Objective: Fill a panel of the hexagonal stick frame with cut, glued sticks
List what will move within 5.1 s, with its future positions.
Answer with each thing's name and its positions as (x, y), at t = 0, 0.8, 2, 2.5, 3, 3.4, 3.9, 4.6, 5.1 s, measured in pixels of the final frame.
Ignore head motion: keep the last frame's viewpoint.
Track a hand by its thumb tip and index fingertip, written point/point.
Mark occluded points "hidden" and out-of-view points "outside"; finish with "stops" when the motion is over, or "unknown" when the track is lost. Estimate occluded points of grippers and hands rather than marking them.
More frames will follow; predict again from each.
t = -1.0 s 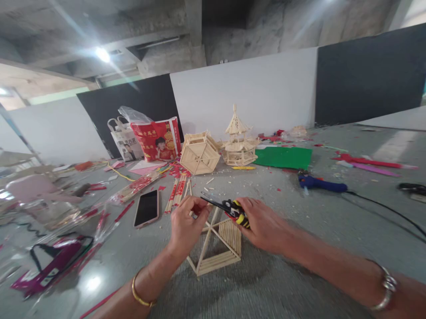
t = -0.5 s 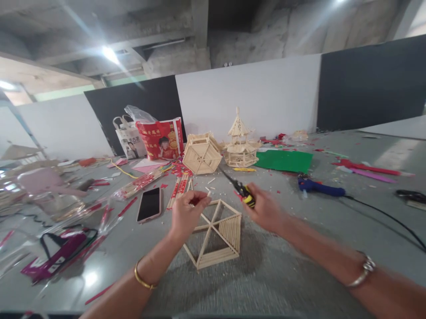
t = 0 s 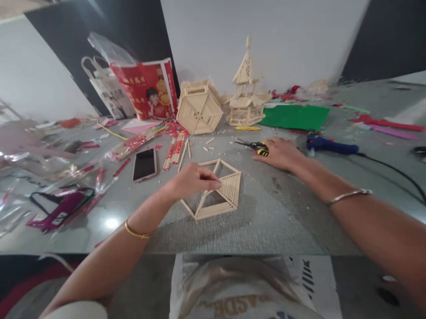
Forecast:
black and yellow snips: (262, 149) (263, 151) (263, 150) (262, 150) (262, 149) (261, 150) (261, 150) (262, 149) (255, 142)
short wooden stick: (213, 181) (216, 204) (215, 205) (216, 206) (216, 205) (217, 205) (216, 205) (216, 195) (204, 162)
left hand: (220, 186)/(219, 188) (219, 201)/(223, 206) (219, 203)/(223, 209) (218, 202)/(224, 208) (217, 200)/(221, 208) (217, 201)/(221, 209) (218, 200)/(220, 207) (222, 193)/(221, 197) (209, 163)/(208, 164)
right hand: (253, 158)/(263, 148) (254, 157)/(265, 150) (255, 156)/(266, 149) (255, 156)/(265, 149) (254, 155)/(265, 148) (254, 154)/(265, 147) (254, 155)/(265, 148) (253, 157)/(265, 150) (255, 151)/(250, 139)

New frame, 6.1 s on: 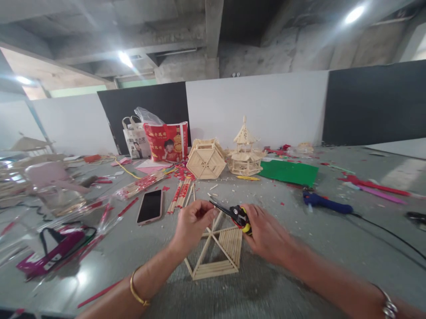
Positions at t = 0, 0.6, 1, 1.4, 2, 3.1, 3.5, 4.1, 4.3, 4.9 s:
black and yellow snips: (241, 218) (248, 211) (243, 215) (242, 218) (237, 223) (241, 221) (238, 221) (242, 221) (246, 210) (265, 203)
short wooden stick: (213, 208) (215, 207) (214, 207) (213, 208) (210, 208) (212, 208) (210, 205) (215, 209) (212, 206) (223, 240)
left hand: (218, 210)/(213, 214) (217, 210)/(216, 212) (217, 210)/(213, 214) (215, 210)/(213, 215) (210, 210)/(209, 213) (212, 210)/(212, 214) (210, 208)/(211, 211) (214, 210)/(215, 214) (213, 209)/(214, 211) (228, 242)/(229, 247)
right hand: (245, 228)/(239, 211) (250, 221)/(243, 202) (247, 226)/(242, 208) (244, 229)/(239, 210) (243, 236)/(235, 216) (244, 233)/(238, 217) (242, 233)/(234, 214) (245, 232)/(238, 216) (248, 221)/(245, 211) (256, 209)/(263, 198)

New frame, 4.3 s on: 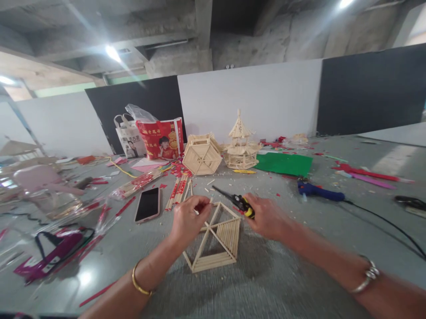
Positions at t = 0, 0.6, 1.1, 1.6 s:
black and yellow snips: (243, 205) (261, 197) stops
short wooden stick: (209, 203) (221, 235) (221, 252) (220, 253)
left hand: (209, 206)/(211, 207) (226, 237)/(227, 242) (224, 249)/(226, 254) (224, 250)/(226, 257)
right hand: (245, 215)/(242, 206) (253, 203)/(260, 192) (255, 204)/(263, 195) (255, 203)/(263, 195)

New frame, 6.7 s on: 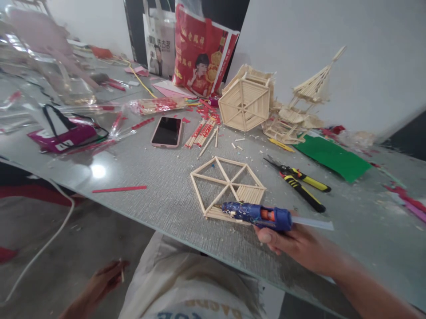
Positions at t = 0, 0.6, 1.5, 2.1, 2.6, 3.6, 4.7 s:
blue hot glue gun: (260, 215) (259, 212) (351, 194) (326, 207) (322, 208) (332, 207) (363, 169)
short wooden stick: (122, 270) (121, 277) (249, 139) (259, 144) (260, 144) (271, 163) (252, 188)
left hand: (127, 261)/(128, 262) (125, 265)/(128, 268) (255, 135)/(248, 136) (267, 139)/(251, 144) (265, 140)/(250, 144) (282, 157)/(264, 160) (266, 189)/(261, 186)
right hand: (258, 234)/(259, 237) (260, 227)/(263, 240) (310, 200)/(314, 191) (297, 215)/(300, 198) (295, 214)/(298, 199) (299, 208)/(307, 200) (347, 167)/(363, 178)

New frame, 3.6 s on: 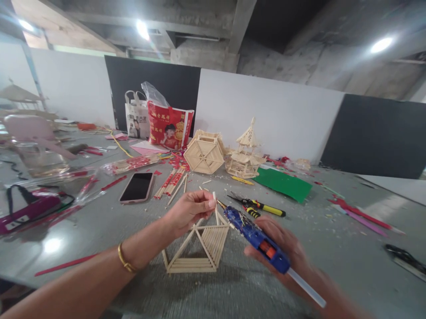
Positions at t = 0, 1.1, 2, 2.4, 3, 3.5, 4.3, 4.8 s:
blue hot glue gun: (257, 238) (297, 196) (295, 218) stops
short wooden stick: (216, 207) (208, 233) (197, 254) stops
left hand: (219, 202)/(213, 205) (219, 231)/(216, 229) (199, 252)/(208, 249) (200, 255)/(203, 260) (200, 257)/(203, 261) (202, 254)/(202, 261) (201, 251)/(199, 261) (201, 250)/(199, 260)
right hand: (247, 244)/(252, 235) (289, 196)/(303, 203) (223, 262)/(216, 224) (214, 281)/(207, 234) (210, 279)/(207, 246) (211, 277)/(209, 246) stops

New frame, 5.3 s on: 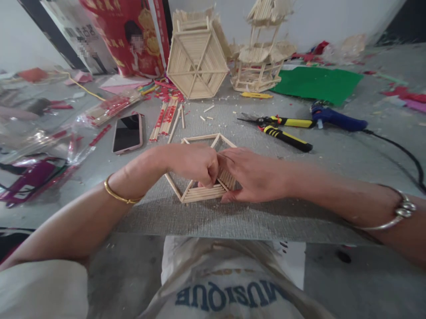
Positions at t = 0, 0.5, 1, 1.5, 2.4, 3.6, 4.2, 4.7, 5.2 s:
left hand: (206, 183)/(204, 192) (207, 185)/(207, 191) (207, 186)/(209, 192) (202, 187)/(209, 194) (195, 189)/(205, 195) (202, 187)/(208, 195) (206, 178)/(212, 181) (169, 108)/(170, 115) (154, 110)/(155, 118)
right hand: (222, 199)/(215, 176) (222, 200)/(214, 175) (222, 200)/(215, 177) (222, 200)/(208, 169) (221, 201)/(207, 160) (220, 203)/(207, 160) (224, 198)/(210, 157) (236, 193)/(220, 144) (215, 204)/(210, 194)

